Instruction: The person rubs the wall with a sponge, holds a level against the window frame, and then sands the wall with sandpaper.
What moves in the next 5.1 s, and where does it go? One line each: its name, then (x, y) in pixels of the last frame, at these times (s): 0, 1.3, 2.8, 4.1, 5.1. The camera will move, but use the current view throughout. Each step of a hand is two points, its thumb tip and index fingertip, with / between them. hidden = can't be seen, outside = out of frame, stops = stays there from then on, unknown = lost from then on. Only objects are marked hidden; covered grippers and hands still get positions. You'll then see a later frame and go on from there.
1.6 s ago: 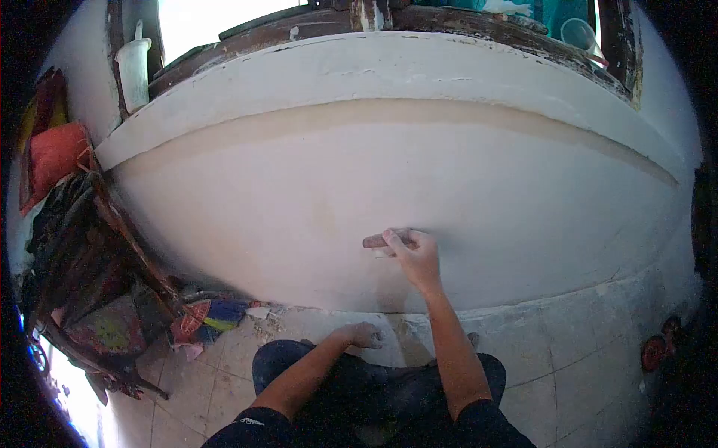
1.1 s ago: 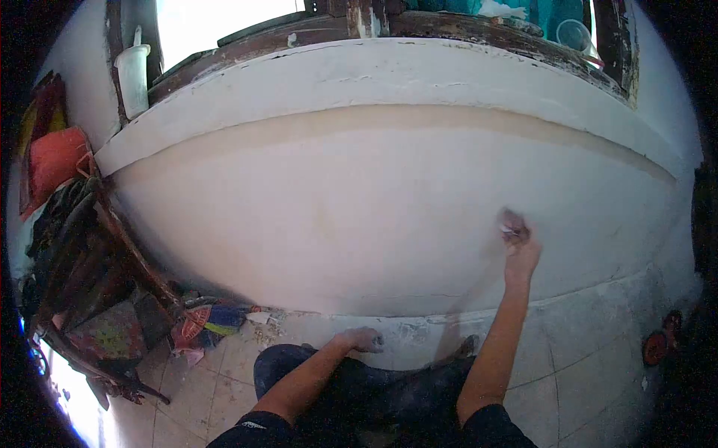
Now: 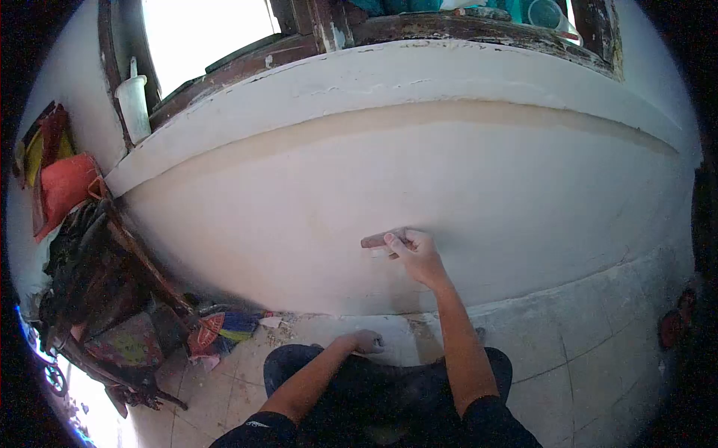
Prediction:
reddish-brown sandpaper block: (384, 240) (474, 221) (497, 215) (377, 236) (409, 224)
right hand: (391, 232)/(388, 235) (488, 208)/(474, 210) (506, 204)/(495, 203) (393, 225)/(386, 227) (422, 213)/(417, 218)

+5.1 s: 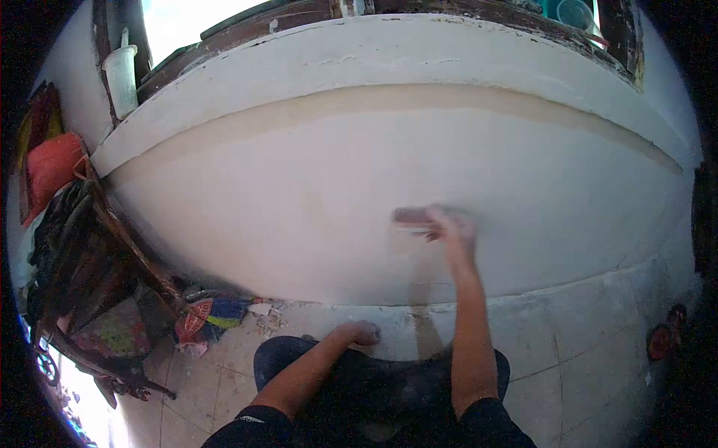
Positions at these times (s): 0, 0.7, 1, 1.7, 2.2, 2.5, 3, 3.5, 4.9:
reddish-brown sandpaper block: (418, 216) (390, 230) (497, 210) (493, 208) (372, 238) (489, 207) (369, 238) (521, 211) (486, 201)
right hand: (434, 206)/(427, 210) (400, 219)/(395, 224) (513, 199)/(503, 198) (511, 198)/(503, 196) (381, 228)/(376, 232) (508, 197)/(499, 195) (377, 229)/(373, 234) (537, 204)/(524, 199) (497, 205)/(496, 200)

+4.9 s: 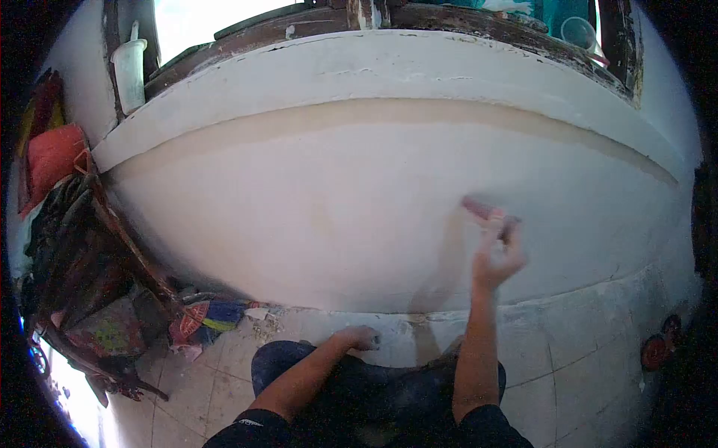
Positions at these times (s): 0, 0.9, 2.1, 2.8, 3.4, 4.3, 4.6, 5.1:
reddish-brown sandpaper block: (487, 213) (391, 241) (502, 220) (458, 217) (375, 246) (383, 243) (511, 226) (368, 257)
right hand: (498, 216)/(497, 212) (392, 233)/(385, 241) (508, 209)/(499, 207) (474, 205)/(458, 203) (382, 235)/(374, 240) (385, 234)/(381, 238) (520, 213)/(510, 212) (374, 245)/(371, 249)

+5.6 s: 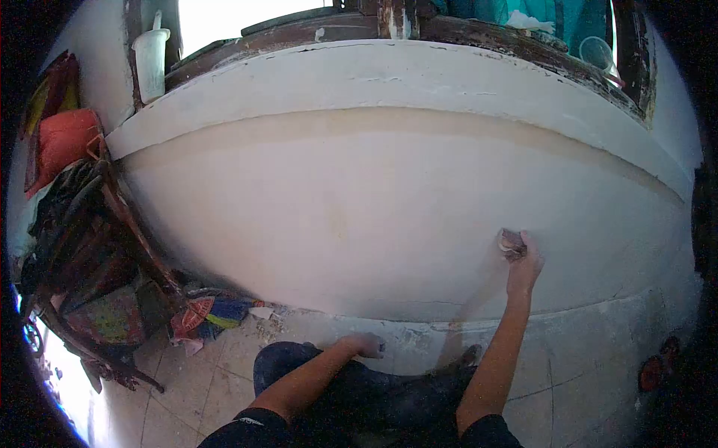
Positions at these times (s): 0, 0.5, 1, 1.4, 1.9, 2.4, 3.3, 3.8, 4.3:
reddish-brown sandpaper block: (513, 243) (403, 257) (477, 235) (414, 248) (415, 241) (475, 231) (516, 239) (423, 235) (493, 237)
right hand: (525, 229)/(518, 229) (405, 248)/(400, 255) (490, 222)/(478, 225) (422, 240)/(416, 245) (422, 234)/(416, 236) (489, 221)/(480, 222) (527, 223)/(514, 226) (432, 228)/(423, 232) (502, 227)/(491, 235)

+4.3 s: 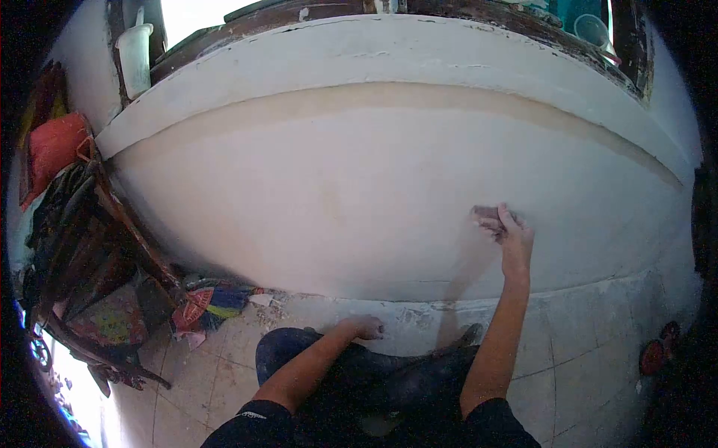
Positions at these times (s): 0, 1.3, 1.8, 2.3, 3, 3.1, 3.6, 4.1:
reddish-brown sandpaper block: (490, 214) (425, 184) (499, 178) (458, 211) (450, 211) (489, 204) (422, 213) (389, 198)
right hand: (499, 203)/(489, 212) (441, 178)/(426, 177) (515, 172)/(501, 168) (471, 204)/(458, 200) (461, 201)/(454, 201) (494, 190)/(486, 191) (429, 202)/(426, 206) (398, 186)/(395, 196)

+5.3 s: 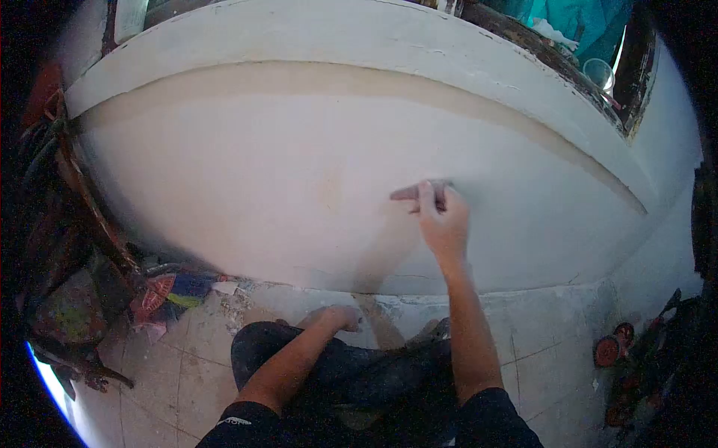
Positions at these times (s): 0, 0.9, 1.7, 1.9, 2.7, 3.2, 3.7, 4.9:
reddish-brown sandpaper block: (417, 193) (430, 135) (450, 168) (482, 187) (453, 158) (443, 146) (445, 146) (413, 192)
right hand: (424, 178)/(419, 188) (434, 127)/(433, 140) (432, 175)/(441, 175) (470, 184)/(477, 188) (442, 159)/(451, 160) (436, 143)/(445, 145) (436, 138)/(445, 141) (408, 191)/(416, 196)

